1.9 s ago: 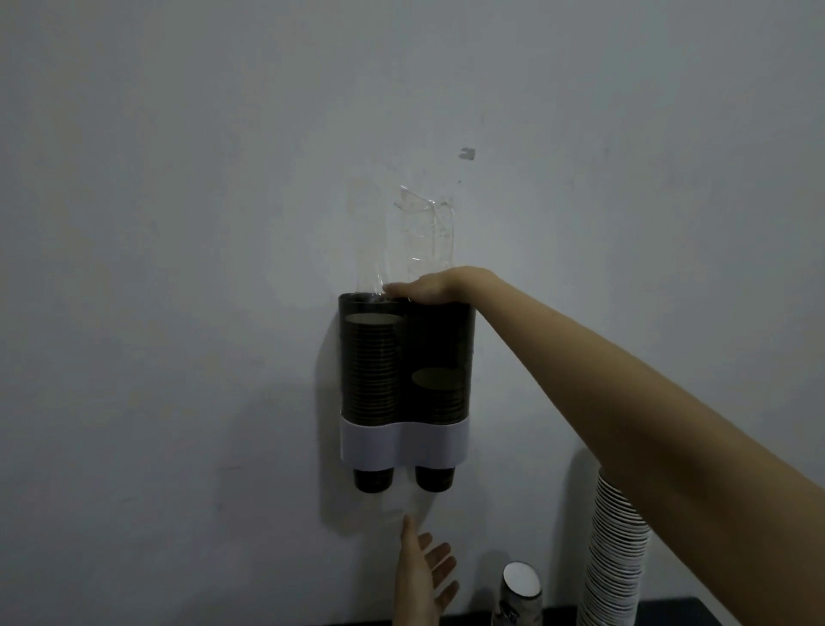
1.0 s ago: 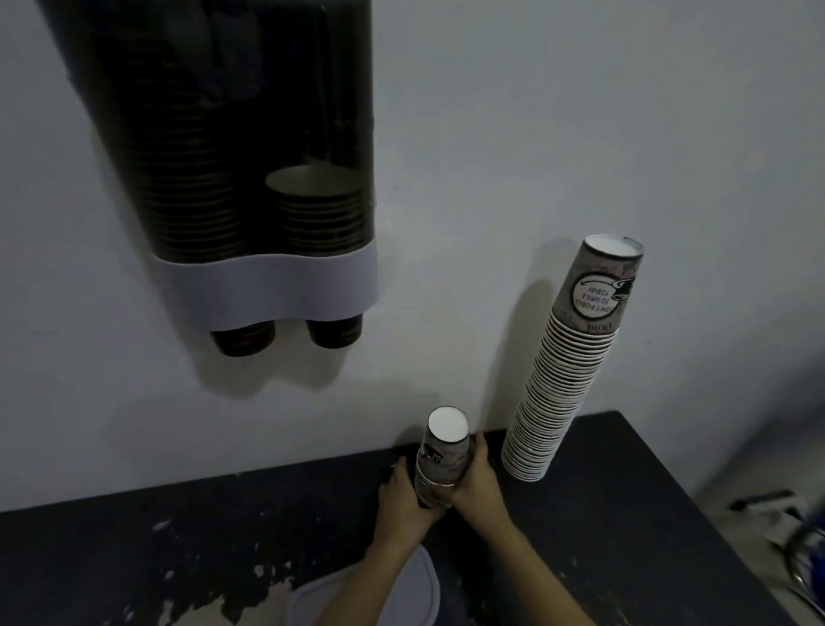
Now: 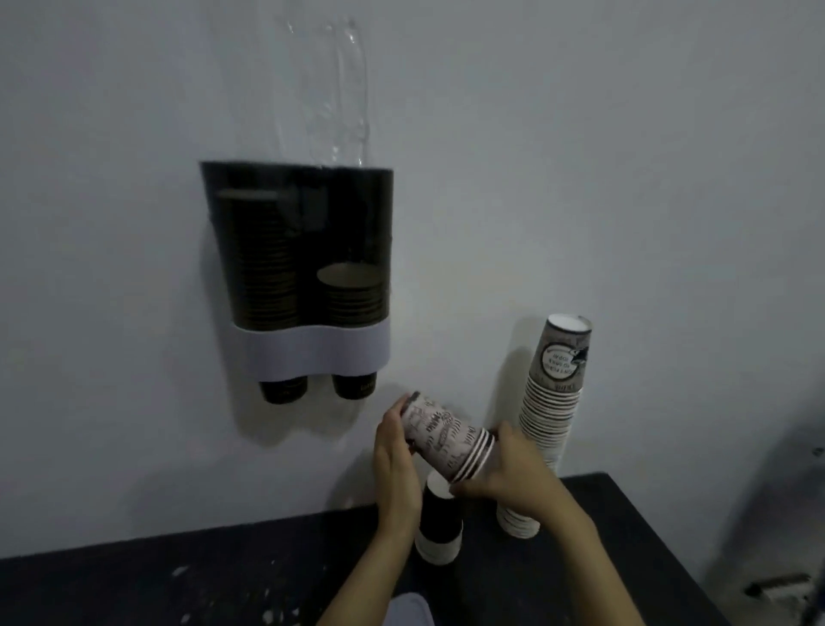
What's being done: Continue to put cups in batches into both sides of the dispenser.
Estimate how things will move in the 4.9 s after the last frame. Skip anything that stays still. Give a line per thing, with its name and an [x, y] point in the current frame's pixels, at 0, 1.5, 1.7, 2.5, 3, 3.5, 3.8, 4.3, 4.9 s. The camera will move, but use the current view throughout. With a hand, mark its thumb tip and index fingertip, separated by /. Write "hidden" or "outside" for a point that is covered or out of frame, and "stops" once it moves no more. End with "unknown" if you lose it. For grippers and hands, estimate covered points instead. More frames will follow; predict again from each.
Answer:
small stack of dark brown paper cups: [441, 514] [441, 514] [441, 514] [441, 514] [433, 501] [452, 449] [444, 462] [449, 150] hidden
left hand: [390, 411]/[410, 389] [328, 407]/[337, 385] [316, 407]/[324, 385] [414, 568]/[394, 530] [438, 551]/[421, 513] [429, 530]/[414, 500] [402, 435]/[406, 410] [334, 397]/[359, 375] [318, 404]/[346, 385]
right hand: [449, 489]/[480, 436] [293, 160]/[339, 180] [281, 156]/[329, 174] [418, 557]/[474, 500] [413, 542]/[439, 515] [425, 490]/[457, 463] [444, 508]/[475, 462] [459, 111]/[511, 82] [304, 152]/[352, 146]

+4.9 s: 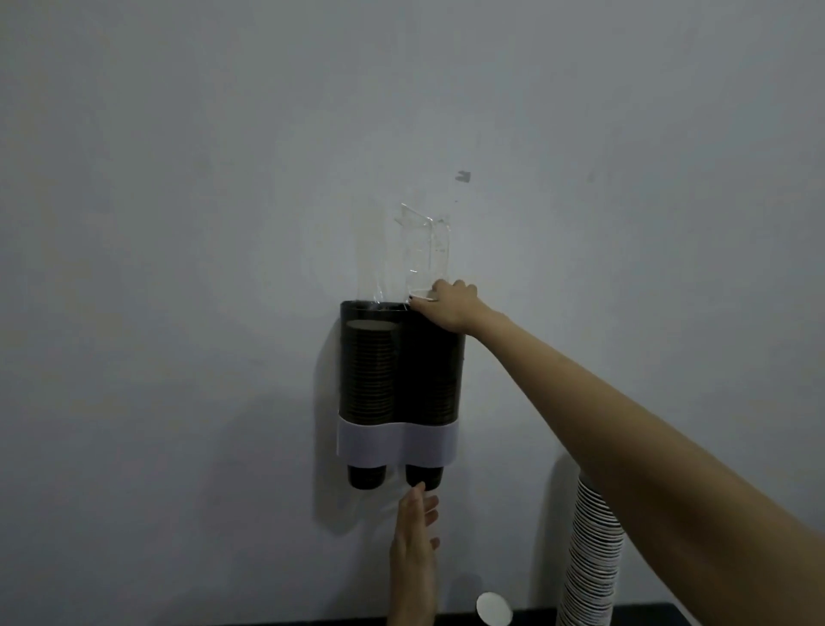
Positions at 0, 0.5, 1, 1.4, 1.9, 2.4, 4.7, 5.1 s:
left hand: [410, 488]/[427, 474] [421, 493]/[437, 482] [423, 506]/[432, 491] outside outside outside outside/[437, 582] outside/[451, 622]
right hand: [409, 299]/[436, 292] [413, 296]/[425, 313] [449, 290]/[440, 293] outside/[530, 604] outside outside [424, 284]/[431, 285] [503, 521]/[515, 495]

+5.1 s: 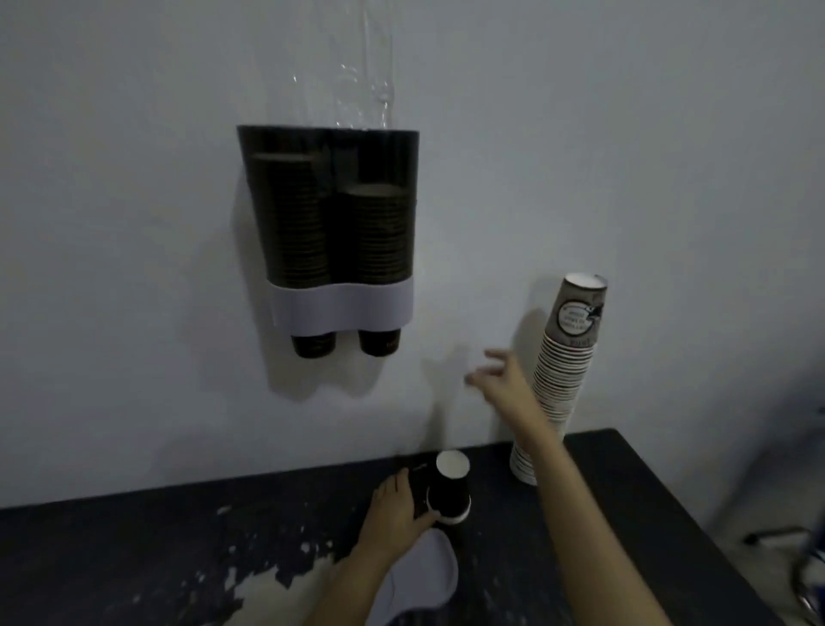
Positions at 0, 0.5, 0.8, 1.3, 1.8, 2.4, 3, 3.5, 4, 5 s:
dark brown paper cup: [450, 485] [454, 481] [472, 468] [503, 406] [505, 429] [484, 363] [381, 12] hidden hidden hidden
small stack of grey printed paper cups: hidden hidden hidden [449, 463] [447, 488] [447, 488] [447, 488] [447, 488] [443, 491] [453, 443]
left hand: [440, 510]/[415, 465] [422, 489]/[429, 488] [440, 482]/[453, 486] [432, 495]/[438, 482] [415, 493]/[409, 491] [402, 432]/[391, 436] [402, 401]/[378, 397] [380, 413]/[369, 409] [416, 493]/[408, 487] [417, 449]/[434, 449]
right hand: [463, 378]/[477, 353] [440, 493]/[458, 465] [457, 471]/[477, 449] [485, 412]/[516, 387] [494, 427]/[517, 403] [492, 364]/[475, 367] outside [353, 64]/[358, 86] [427, 517]/[439, 468] [438, 444]/[451, 433]

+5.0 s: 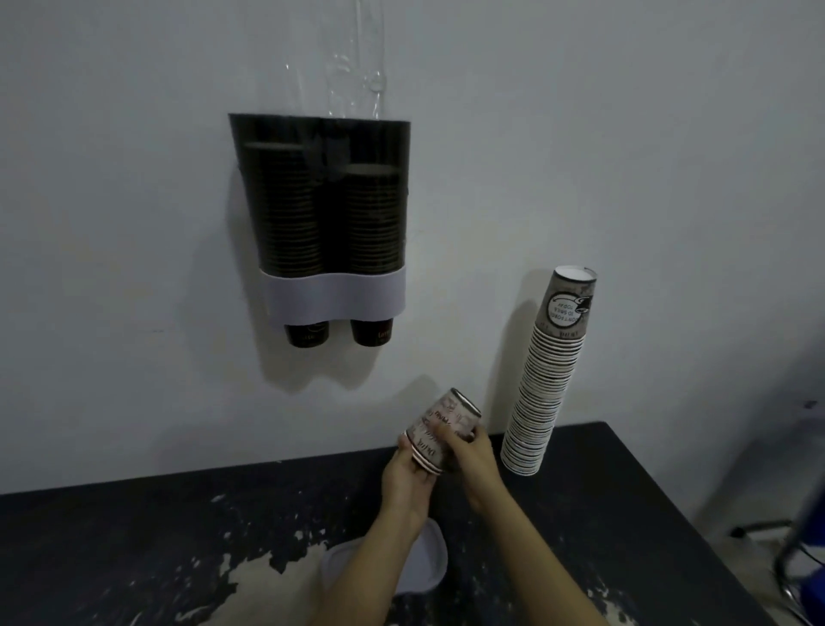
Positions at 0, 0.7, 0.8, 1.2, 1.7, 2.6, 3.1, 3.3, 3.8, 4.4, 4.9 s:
small stack of grey printed paper cups: [442, 430] [480, 13] outside [361, 82] hidden hidden hidden hidden hidden hidden hidden
left hand: [407, 436]/[425, 436] [378, 361]/[400, 376] [372, 361]/[394, 376] [358, 366]/[381, 384] [351, 379]/[364, 393] [331, 322]/[294, 299] stops
right hand: [428, 431]/[441, 421] [461, 63]/outside outside [319, 81]/[349, 60] [466, 192]/[470, 182] [346, 331]/[376, 319] [349, 349]/[377, 329] [352, 337]/[375, 315] [354, 319]/[381, 293] stops

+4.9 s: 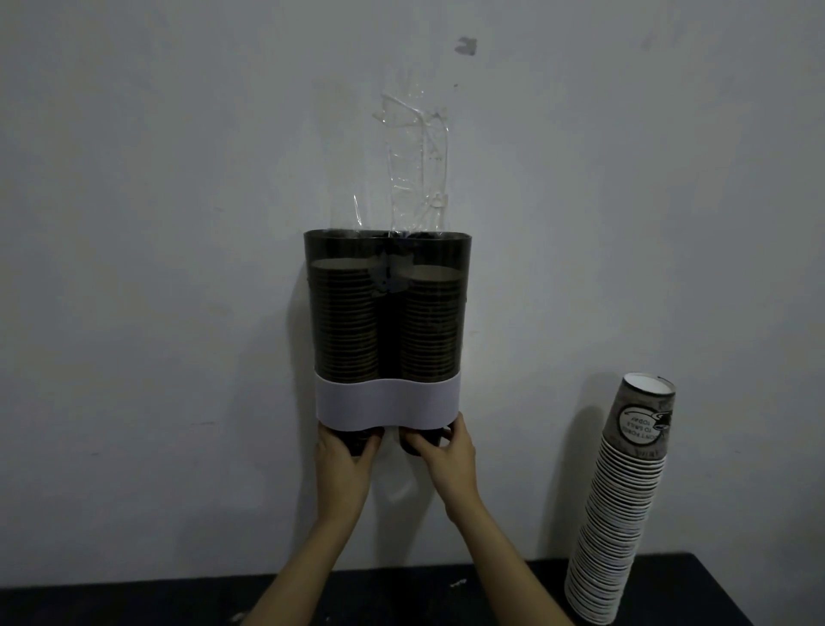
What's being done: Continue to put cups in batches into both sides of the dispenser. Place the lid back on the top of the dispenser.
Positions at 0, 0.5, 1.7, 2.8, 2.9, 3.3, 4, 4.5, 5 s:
lavender dispenser lid: hidden hidden outside [429, 374] [429, 276] [394, 214] [381, 229] [382, 231] [385, 238]
left hand: [379, 429]/[344, 402] [378, 432]/[344, 405] outside [404, 430]/[337, 354] [396, 316]/[333, 250] [372, 231]/[326, 203] [360, 244]/[322, 235] [348, 220]/[317, 235] [345, 243]/[345, 235]
right hand: [405, 426]/[432, 399] [406, 428]/[432, 401] outside [449, 429]/[497, 392] [450, 320]/[499, 289] [423, 233]/[440, 218] [405, 239]/[429, 233] [408, 252]/[432, 237] [420, 293]/[422, 236]

